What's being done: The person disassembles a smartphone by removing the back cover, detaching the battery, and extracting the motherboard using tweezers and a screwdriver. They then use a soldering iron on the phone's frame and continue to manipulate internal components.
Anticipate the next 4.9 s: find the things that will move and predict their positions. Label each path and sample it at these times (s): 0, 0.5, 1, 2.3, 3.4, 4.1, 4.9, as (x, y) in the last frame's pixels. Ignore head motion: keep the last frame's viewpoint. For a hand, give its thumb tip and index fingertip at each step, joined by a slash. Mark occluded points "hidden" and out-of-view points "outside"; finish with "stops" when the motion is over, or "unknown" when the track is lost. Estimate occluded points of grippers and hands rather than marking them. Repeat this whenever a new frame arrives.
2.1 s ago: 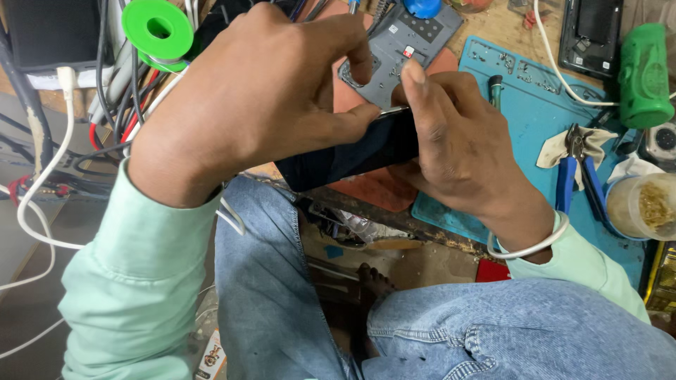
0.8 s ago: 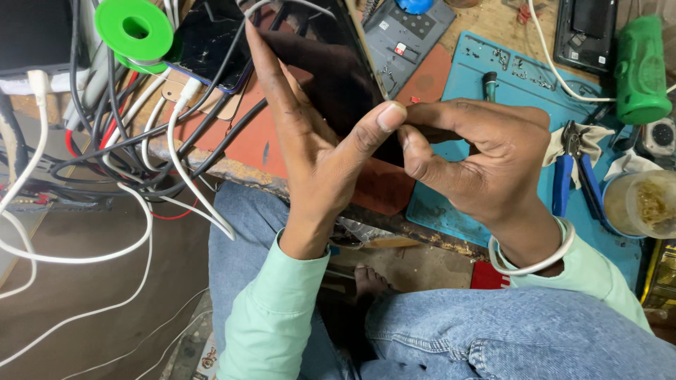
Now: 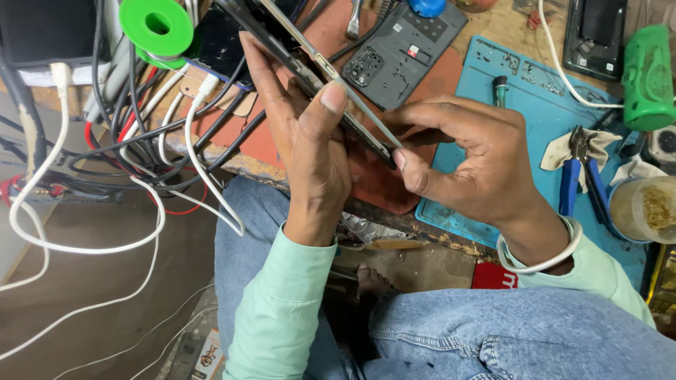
smartphone body with exposed battery: (306, 79) (327, 120) (305, 120) (295, 116) (319, 103) (340, 126) (339, 136)
silver phone mid-frame: (322, 65) (340, 99) (316, 98) (293, 100) (320, 84) (351, 111) (352, 120)
left hand: (335, 96)/(253, 36) (300, 112)/(372, 85) (293, 106)/(338, 87) (255, 103)/(312, 62) (266, 80)/(329, 21) (289, 85)/(358, 73) (289, 96)/(355, 85)
right hand: (395, 158)/(392, 118) (379, 214)/(392, 123) (385, 182)/(394, 146) (373, 174)/(365, 150) (406, 157)/(402, 131) (405, 214)/(412, 178) (406, 201)/(409, 185)

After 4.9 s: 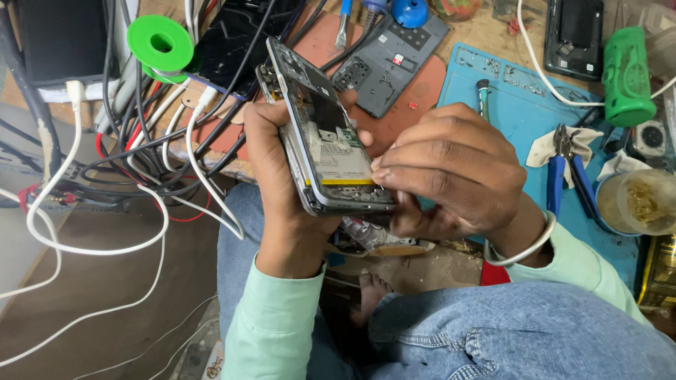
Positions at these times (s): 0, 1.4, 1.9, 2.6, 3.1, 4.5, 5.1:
smartphone body with exposed battery: (322, 135) (319, 84) (321, 107) (310, 112) (315, 120) (296, 105) (278, 100)
silver phone mid-frame: (330, 118) (324, 83) (324, 101) (330, 91) (321, 64) (315, 80) (283, 88)
left hand: (274, 100)/(334, 89) (332, 138)/(317, 77) (364, 124)/(304, 79) (395, 150)/(261, 70) (408, 162)/(264, 93) (373, 157)/(254, 90) (297, 121)/(234, 87)
right hand: (380, 190)/(381, 174) (392, 180)/(395, 77) (409, 103)/(408, 101) (286, 27)/(266, 7) (327, 59)/(328, 52) (340, 112)/(305, 20) (338, 137)/(318, 86)

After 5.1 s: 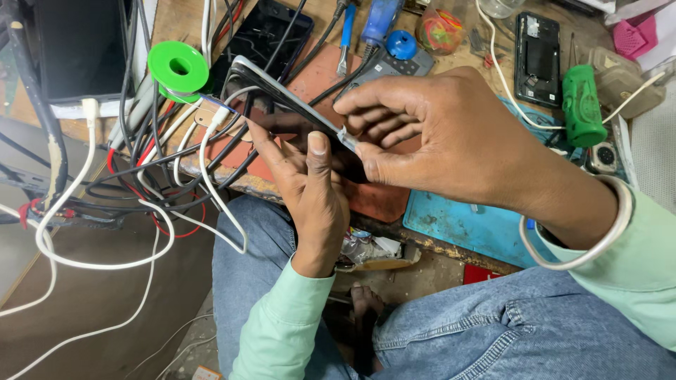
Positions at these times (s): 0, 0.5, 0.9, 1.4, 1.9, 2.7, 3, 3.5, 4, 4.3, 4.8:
smartphone body with exposed battery: (306, 121) (285, 111) (279, 116) (283, 119) (283, 118) (297, 122) (297, 122) (296, 123) (282, 147) (279, 150) (270, 158)
silver phone mid-frame: (312, 111) (304, 98) (299, 92) (306, 98) (306, 95) (308, 105) (314, 104) (304, 104) (305, 114) (305, 111) (302, 103)
left hand: (319, 139)/(257, 108) (320, 135)/(245, 114) (324, 144)/(218, 131) (334, 150)/(233, 129) (338, 144)/(228, 133) (347, 149)/(244, 122) (358, 154)/(247, 120) (348, 146)/(249, 115) (308, 166)/(261, 109) (299, 177)/(281, 119) (285, 191)/(275, 117)
right hand: (365, 153)/(348, 111) (353, 150)/(358, 114) (330, 125)/(337, 106) (359, 136)/(371, 118) (361, 140)/(364, 114) (392, 153)/(379, 127) (383, 151)/(376, 124) (367, 158)/(351, 121) (367, 147)/(351, 96) (371, 142)/(354, 102) (348, 156)/(340, 146)

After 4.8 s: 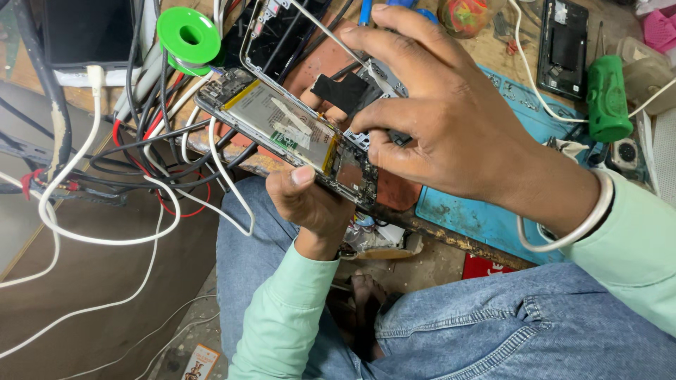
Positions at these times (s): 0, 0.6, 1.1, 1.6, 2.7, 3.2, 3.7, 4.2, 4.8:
smartphone body with exposed battery: (287, 135) (300, 133) (294, 136) (288, 132) (296, 128) (299, 130) (307, 125) (387, 81) (382, 137)
silver phone mid-frame: (327, 74) (336, 65) (352, 68) (373, 71) (484, 41) (422, 47) (395, 44) stops
left hand: (302, 170)/(293, 92) (325, 185)/(338, 104) (313, 181)/(331, 113) (286, 172)/(312, 112) (278, 167)/(299, 87) (281, 168)/(306, 93) (326, 154)/(280, 89) (273, 141)/(357, 98) (328, 121)/(413, 118)
right hand: (371, 136)/(364, 124) (355, 139)/(359, 120) (361, 131)/(361, 117) (430, 84)/(411, 70) (516, 38)/(519, 23) (440, 46)/(458, 31) (381, 140)/(381, 92) (453, 28)/(447, 8) (483, 72)/(459, 70)

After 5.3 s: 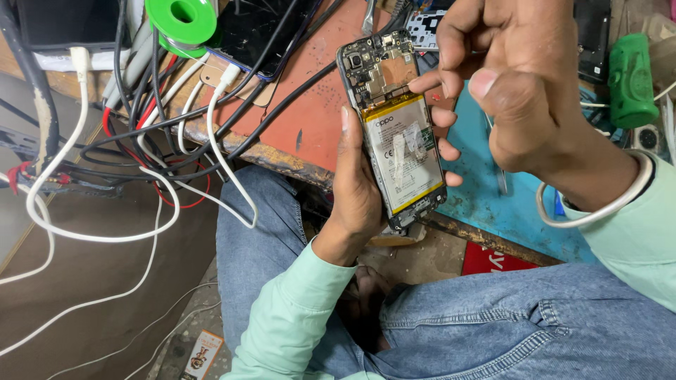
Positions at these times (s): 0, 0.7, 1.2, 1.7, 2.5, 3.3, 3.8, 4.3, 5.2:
smartphone body with exposed battery: (393, 129) (396, 128) (398, 126) (398, 133) (374, 105) (398, 148) (417, 152) (424, 153) (405, 149)
curved metal tweezers: (501, 177) (501, 177) (501, 177) (501, 177) (501, 177) (501, 177) (501, 177) (524, 141) (497, 156)
left hand: (339, 112)/(428, 101) (340, 111)/(428, 103) (343, 113)/(433, 107) (346, 108)/(428, 103) (354, 123)/(358, 73) (365, 187)/(321, 87) (392, 189)/(352, 109) (403, 194)/(355, 110) (383, 187)/(348, 116)
right hand: (479, 76)/(461, 56) (472, 116)/(462, 0) (481, 95)/(457, 37) (444, 145)/(424, 48) (434, 191)/(439, 39) (436, 202)/(471, 94) (527, 148)/(557, 118) (521, 164)/(530, 159) (499, 146)/(510, 136)

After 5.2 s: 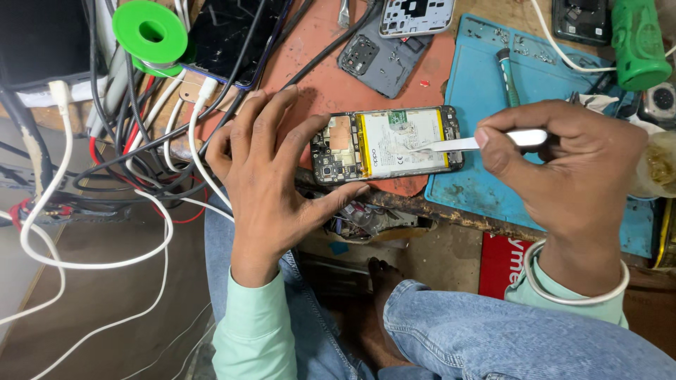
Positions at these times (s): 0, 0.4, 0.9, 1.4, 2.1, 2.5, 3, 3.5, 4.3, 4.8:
smartphone body with exposed battery: (387, 145) (381, 146) (373, 142) (372, 144) (371, 140) (364, 137) (372, 137) stops
curved metal tweezers: (481, 142) (478, 129) (430, 165) (424, 166) (348, 115) (348, 142) (373, 76) (398, 88) (442, 81) (424, 111)
left hand: (369, 187)/(324, 118) (366, 186)/(315, 111) (357, 186)/(299, 104) (351, 183)/(288, 112) (349, 181)/(297, 103) (346, 175)/(300, 98) (350, 179)/(305, 121) (359, 179)/(313, 105) stops
right hand: (485, 130)/(496, 118) (432, 135)/(431, 131) (397, 165)/(398, 140) (391, 167)/(400, 139) (369, 87)/(364, 85) (346, 164)/(354, 130) (383, 88)/(388, 74) (407, 94)/(407, 76) (398, 125)/(443, 80) (431, 125)/(429, 100)

